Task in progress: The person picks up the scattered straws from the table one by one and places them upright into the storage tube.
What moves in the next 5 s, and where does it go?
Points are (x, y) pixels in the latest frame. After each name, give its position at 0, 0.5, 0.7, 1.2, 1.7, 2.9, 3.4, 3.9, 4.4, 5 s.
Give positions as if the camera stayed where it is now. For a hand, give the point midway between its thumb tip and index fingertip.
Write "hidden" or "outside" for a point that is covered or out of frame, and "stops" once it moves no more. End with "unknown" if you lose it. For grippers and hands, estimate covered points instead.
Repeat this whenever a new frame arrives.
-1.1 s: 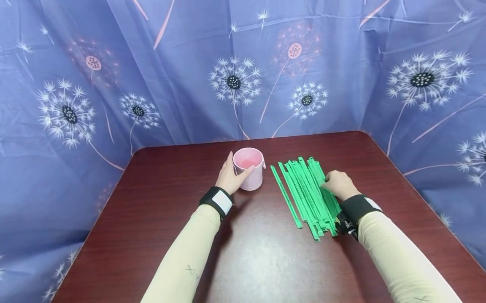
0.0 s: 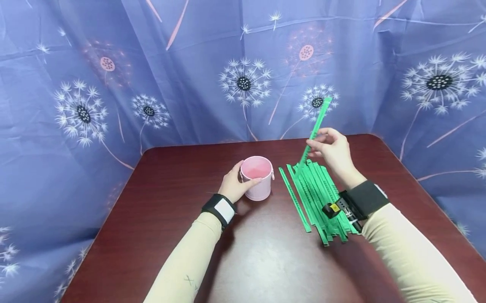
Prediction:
green paper-wrapped straw: (314, 133) (267, 140) (263, 147) (266, 155) (269, 156) (262, 154) stops
green paper-wrapped straw: hidden hidden hidden hidden hidden (339, 200) (328, 176) (294, 153) (289, 130) (286, 131)
right hand: (312, 138) (276, 139) (272, 146) (273, 156) (274, 160) (340, 186) (326, 167) (292, 139) (290, 124) (290, 125)

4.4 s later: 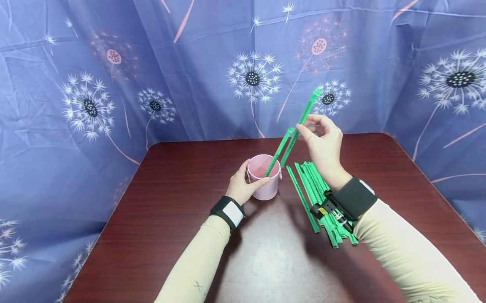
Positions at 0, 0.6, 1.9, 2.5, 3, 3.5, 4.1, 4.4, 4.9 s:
green paper-wrapped straw: (301, 128) (295, 128) (285, 149) (278, 156) (256, 157) stops
green paper-wrapped straw: hidden hidden hidden hidden hidden hidden (341, 192) (319, 171) (278, 173)
left hand: (261, 168) (261, 168) (260, 169) (260, 169) (260, 169) (260, 169) (260, 169) (260, 169) (260, 155)
right hand: (302, 121) (302, 123) (289, 148) (282, 158) (290, 158) unknown

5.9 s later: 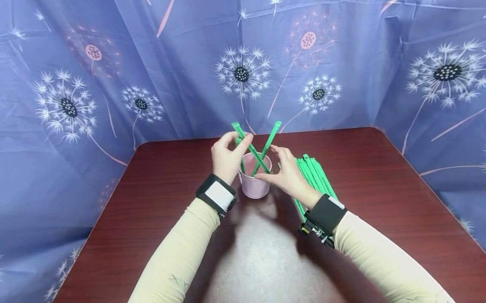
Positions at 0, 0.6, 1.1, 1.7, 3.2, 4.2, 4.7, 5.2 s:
green paper-wrapped straw: (252, 149) (236, 142) (238, 157) (236, 161) (237, 154) stops
green paper-wrapped straw: hidden hidden hidden hidden (335, 194) (326, 161) (306, 119) (285, 135)
left hand: (251, 135) (232, 125) (237, 143) (235, 151) (256, 167) stops
right hand: (266, 161) (260, 168) (261, 169) (259, 172) (334, 180) (324, 150) (311, 116) (289, 134)

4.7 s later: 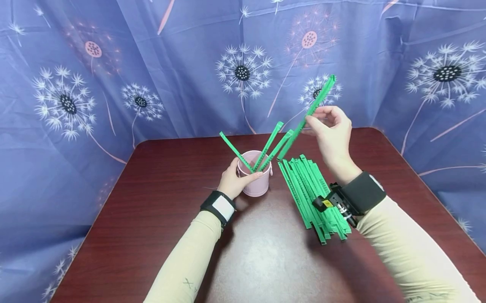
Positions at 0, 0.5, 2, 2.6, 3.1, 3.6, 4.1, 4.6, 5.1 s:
green paper-wrapped straw: (307, 118) (277, 135) (269, 150) (271, 146) stops
green paper-wrapped straw: hidden hidden hidden hidden (328, 193) (329, 193) (303, 171) (284, 168) (280, 170)
left hand: (256, 165) (255, 165) (256, 166) (255, 166) (255, 165) (256, 165) (249, 163) (266, 167) (274, 151)
right hand: (312, 115) (290, 133) (275, 157) (289, 160) (329, 178) (331, 178) (298, 156) (280, 150) (280, 154)

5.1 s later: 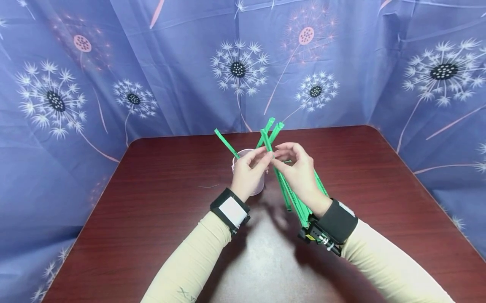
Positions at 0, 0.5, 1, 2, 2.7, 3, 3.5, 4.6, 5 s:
green paper-wrapped straw: (276, 169) (255, 158) (225, 138) (227, 153) stops
left hand: (271, 150) (253, 142) (218, 122) (226, 144) (229, 150) (235, 154) (247, 172) stops
right hand: (277, 153) (265, 161) (263, 166) (256, 168) (256, 166) (256, 166) (257, 166) (324, 178) (321, 182)

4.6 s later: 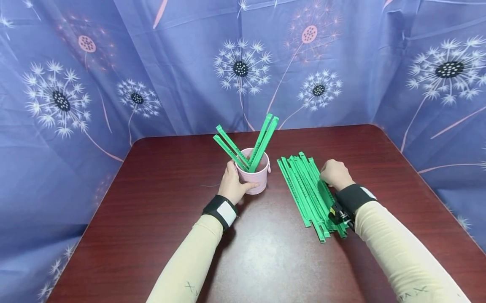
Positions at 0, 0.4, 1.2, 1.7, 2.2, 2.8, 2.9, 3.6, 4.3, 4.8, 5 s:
green paper-wrapped straw: (328, 192) (326, 190) (299, 135) (291, 126) (281, 136) (274, 144) (272, 146) stops
right hand: (327, 178) (324, 181) (307, 125) (299, 121) (286, 133) (276, 144) (275, 146) (273, 149) (321, 176) (322, 181) (318, 172)

